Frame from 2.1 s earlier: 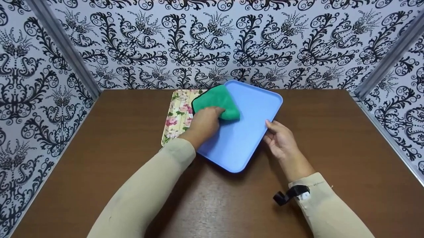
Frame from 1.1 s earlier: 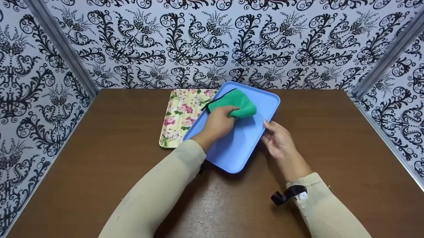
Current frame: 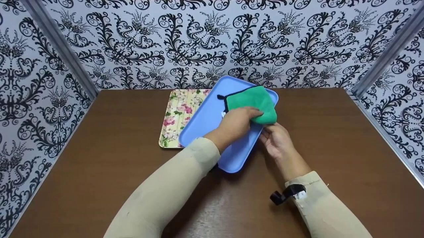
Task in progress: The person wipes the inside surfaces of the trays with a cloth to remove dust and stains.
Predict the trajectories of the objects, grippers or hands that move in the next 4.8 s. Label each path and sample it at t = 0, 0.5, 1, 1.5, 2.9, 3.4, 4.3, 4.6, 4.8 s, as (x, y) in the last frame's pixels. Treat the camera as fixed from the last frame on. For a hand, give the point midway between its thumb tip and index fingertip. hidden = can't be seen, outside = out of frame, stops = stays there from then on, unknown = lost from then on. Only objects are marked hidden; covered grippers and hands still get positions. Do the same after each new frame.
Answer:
blue plastic tray: (229, 124) (226, 127) (225, 128) stops
green cleaning cloth: (251, 105) (238, 100) (221, 93) (212, 90) (252, 97) (247, 100) (215, 92) (215, 90) (219, 91)
left hand: (257, 117) (247, 112) (230, 105) (220, 100) (259, 109) (255, 113) (224, 105) (223, 101) (227, 102)
right hand: (265, 124) (261, 122) (259, 122) stops

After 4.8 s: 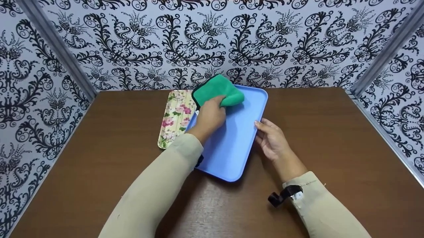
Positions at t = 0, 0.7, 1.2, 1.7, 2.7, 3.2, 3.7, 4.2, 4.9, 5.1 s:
green cleaning cloth: (217, 92) (236, 98) (246, 104) (239, 104) (215, 97) (224, 100) (237, 107) (241, 112) (229, 110) (221, 107)
left hand: (225, 102) (242, 107) (250, 115) (242, 116) (220, 109) (230, 111) (241, 119) (244, 127) (232, 122) (225, 120)

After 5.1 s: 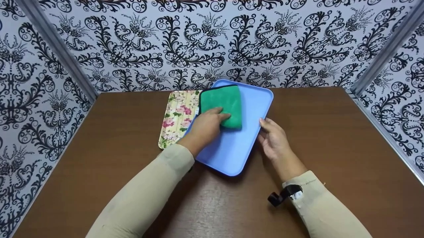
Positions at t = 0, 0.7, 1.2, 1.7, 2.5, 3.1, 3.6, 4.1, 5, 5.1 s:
green cleaning cloth: (221, 107) (216, 104) (224, 107) (233, 112) (235, 117) (219, 110) (218, 109) (225, 114) (238, 123) (235, 123)
left hand: (225, 120) (220, 116) (230, 122) (239, 128) (233, 131) (218, 124) (219, 124) (227, 127) (238, 137) (234, 136)

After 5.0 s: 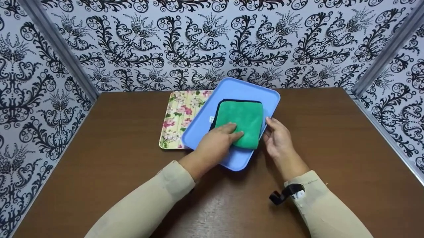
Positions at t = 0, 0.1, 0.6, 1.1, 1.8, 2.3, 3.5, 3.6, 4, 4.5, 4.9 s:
blue plastic tray: (231, 124) (232, 123) (232, 123) (233, 122) (236, 120) (237, 120) (237, 119) (236, 119) (239, 117) (241, 117) (243, 116)
green cleaning cloth: (238, 124) (236, 123) (218, 114) (212, 111) (228, 118) (241, 126) (215, 121) (212, 119) (207, 117) (221, 124) (234, 134)
left hand: (238, 137) (235, 136) (218, 127) (214, 123) (229, 131) (241, 141) (215, 136) (212, 133) (210, 133) (222, 138) (234, 147)

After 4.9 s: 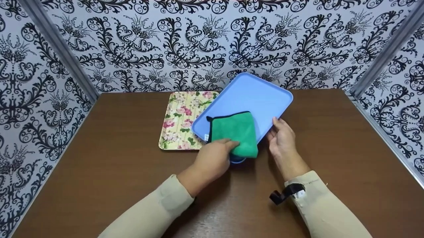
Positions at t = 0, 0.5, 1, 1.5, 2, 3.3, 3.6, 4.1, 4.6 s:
blue plastic tray: (242, 117) (244, 116) (255, 112) (267, 109) (277, 107) (269, 107) (267, 106) stops
green cleaning cloth: (234, 135) (241, 146) (242, 137) (221, 125) hidden (219, 124) stops
left hand: (234, 148) (240, 156) (230, 137) (210, 121) unknown
right hand: (274, 119) (276, 118) (286, 115) (298, 114) (303, 116) (287, 120) (285, 122) (286, 126) (287, 127)

